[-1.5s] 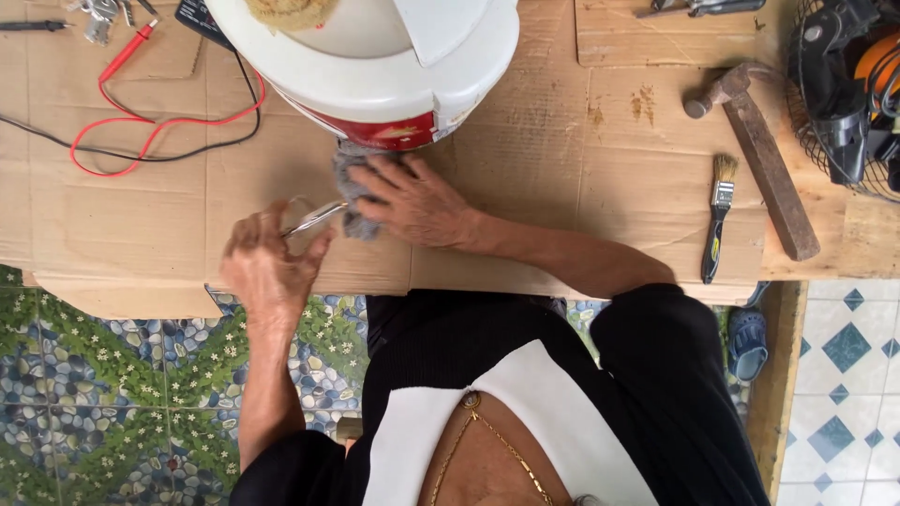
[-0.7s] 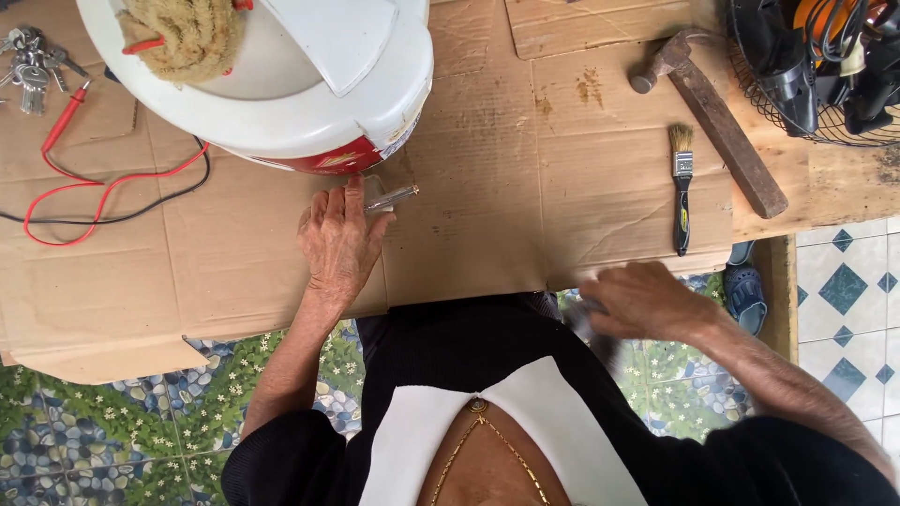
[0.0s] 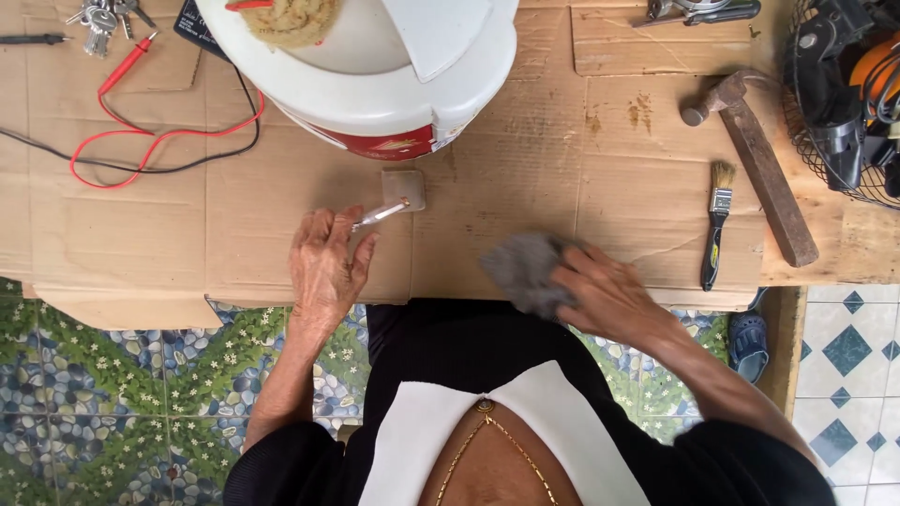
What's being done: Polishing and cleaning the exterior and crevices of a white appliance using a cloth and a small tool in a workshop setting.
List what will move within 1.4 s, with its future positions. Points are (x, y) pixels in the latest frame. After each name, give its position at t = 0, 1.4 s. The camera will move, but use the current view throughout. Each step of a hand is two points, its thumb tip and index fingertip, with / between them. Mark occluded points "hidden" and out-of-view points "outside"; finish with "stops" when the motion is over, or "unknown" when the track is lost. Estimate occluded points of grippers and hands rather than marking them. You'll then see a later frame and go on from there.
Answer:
gray cloth: (529, 273) (497, 156)
clear-handled tester screwdriver: (374, 218) (467, 232)
left hand: (374, 234)/(363, 211) (470, 238)/(469, 224)
right hand: (560, 308)/(558, 287) (521, 195)/(499, 176)

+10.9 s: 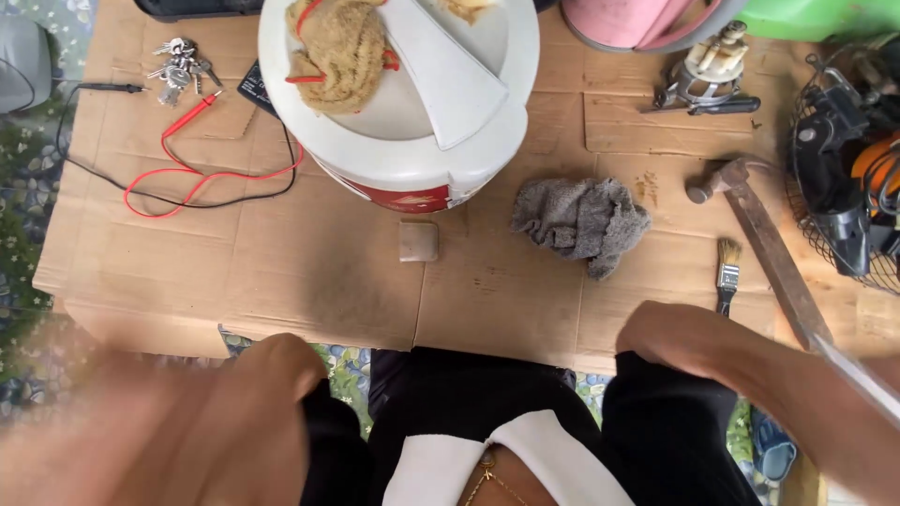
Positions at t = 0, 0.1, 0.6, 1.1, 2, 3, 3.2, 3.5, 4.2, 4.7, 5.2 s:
clear-handled tester screwdriver: (858, 377) (801, 304) (663, 197) (683, 217) (610, 222) (538, 277) (582, 283) (611, 276) (614, 262) (507, 247) (470, 235)
white and red rice cooker: (399, 93) (399, 93) (399, 93) (399, 93) (399, 93) (405, 65) (401, 71) (395, 76) (362, 114) (361, 121) (354, 119)
tan cloth with red trim: (339, 53) (339, 53) (339, 53) (339, 53) (339, 53) (344, 30) (341, 43) (335, 43) (264, 49) (235, 38) (232, 33)
left hand: (314, 346)/(260, 323) (425, 263)/(412, 193) (512, 187)/(490, 92) (520, 197)/(500, 96) (499, 214)/(462, 78) (506, 168)/(469, 74) (525, 202)/(496, 66) (514, 179)/(482, 71) (464, 140)/(384, 46) (446, 130)/(365, 6) (442, 115)/(353, 3)
right hand: (890, 369)/(799, 317) outside/(801, 295) (667, 230)/(641, 169) (635, 233)/(664, 182) (569, 267)/(592, 210) (515, 283)/(521, 277) (556, 283)/(566, 276) (583, 271)/(601, 266) (586, 263)/(602, 255) (484, 256)/(493, 244) (453, 243)/(454, 237)

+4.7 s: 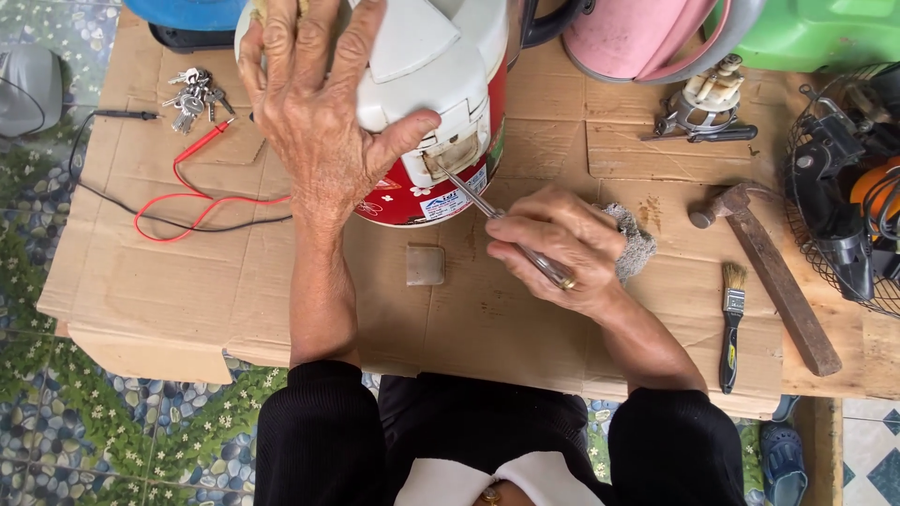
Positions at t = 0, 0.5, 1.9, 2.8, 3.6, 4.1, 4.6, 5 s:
clear-handled tester screwdriver: (510, 232) (474, 223) (486, 229) (492, 236) (493, 240) (481, 236) (482, 235) (500, 222)
tan cloth with red trim: (273, 7) (270, 3) outside outside outside outside stops
left hand: (454, 117)/(384, 4) (451, 102)/outside (470, 132)/(385, 8) stops
right hand: (488, 242)/(497, 228) (457, 233)/(460, 222) (467, 238)/(472, 225) (474, 245)/(476, 232) (476, 244)/(479, 234) (469, 245)/(471, 233) (470, 245)/(470, 239) (484, 238)/(488, 223)

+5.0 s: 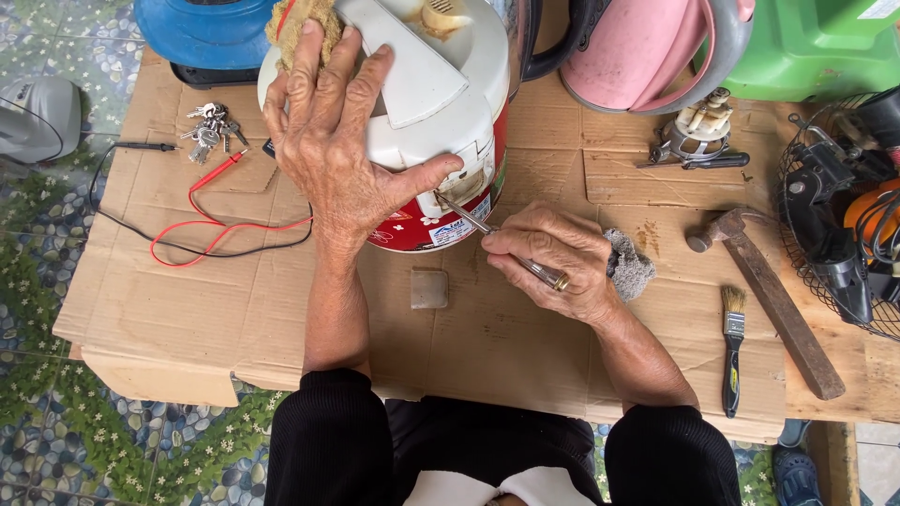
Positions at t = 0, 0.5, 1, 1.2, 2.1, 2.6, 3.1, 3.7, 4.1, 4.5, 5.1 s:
clear-handled tester screwdriver: (502, 242) (503, 242) (498, 248) (501, 247) (503, 252) (501, 251) (497, 251) (501, 257) (489, 259) (480, 261) (480, 263)
right hand: (487, 258)/(490, 243) (485, 257)/(489, 246) (486, 262)/(486, 255) (492, 261)/(487, 254) (509, 267)/(488, 269) (502, 266)/(488, 265) (500, 272)/(483, 268) (507, 280)/(489, 277) (488, 271)/(472, 270) (484, 265)/(467, 260) (476, 270)/(472, 263)

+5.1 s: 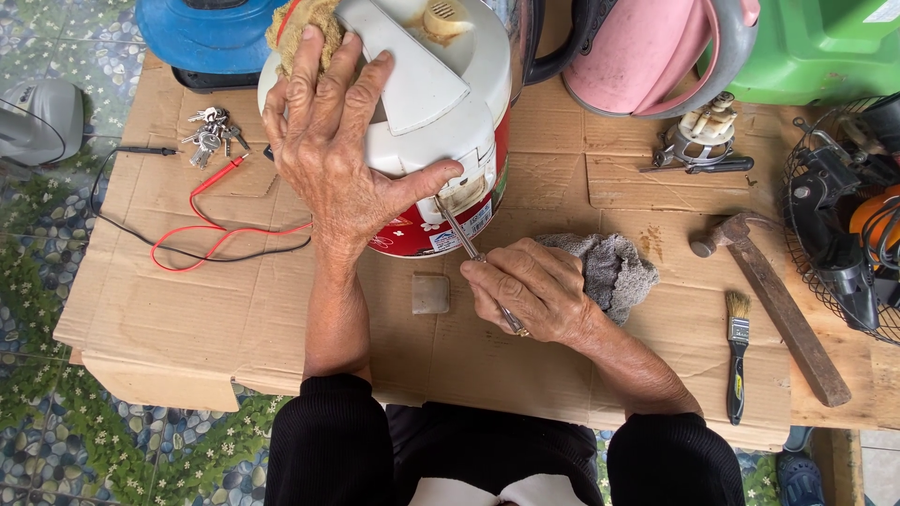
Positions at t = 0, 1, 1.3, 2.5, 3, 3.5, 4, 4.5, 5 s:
clear-handled tester screwdriver: (481, 266) (478, 270) (481, 268) (487, 271) (486, 272) (497, 268) (496, 267) (501, 267) (520, 256)
right hand: (477, 272)/(472, 266) (476, 281)/(469, 274) (481, 280)/(470, 273) (481, 278)/(475, 273) (478, 278)/(474, 274) (489, 271)/(481, 270) (492, 273)/(483, 271) (494, 266)/(487, 265) (507, 254)/(512, 248)

